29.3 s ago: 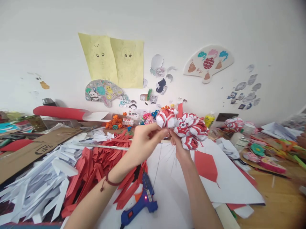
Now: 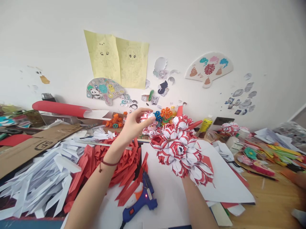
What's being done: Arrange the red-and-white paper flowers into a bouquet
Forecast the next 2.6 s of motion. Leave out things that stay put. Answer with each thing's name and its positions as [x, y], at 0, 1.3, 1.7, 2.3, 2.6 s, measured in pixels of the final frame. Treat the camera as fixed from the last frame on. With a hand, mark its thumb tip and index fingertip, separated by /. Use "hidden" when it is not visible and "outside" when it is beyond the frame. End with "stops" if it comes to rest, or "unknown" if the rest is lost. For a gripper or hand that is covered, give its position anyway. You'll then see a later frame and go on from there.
red-and-white paper flower bouquet: hidden [217, 139] [172, 137] [168, 137] [170, 133]
left hand: [156, 118]/[154, 112] [233, 145]/[232, 124] [229, 143]/[230, 127] [212, 126]/[207, 113] [219, 131]/[215, 116]

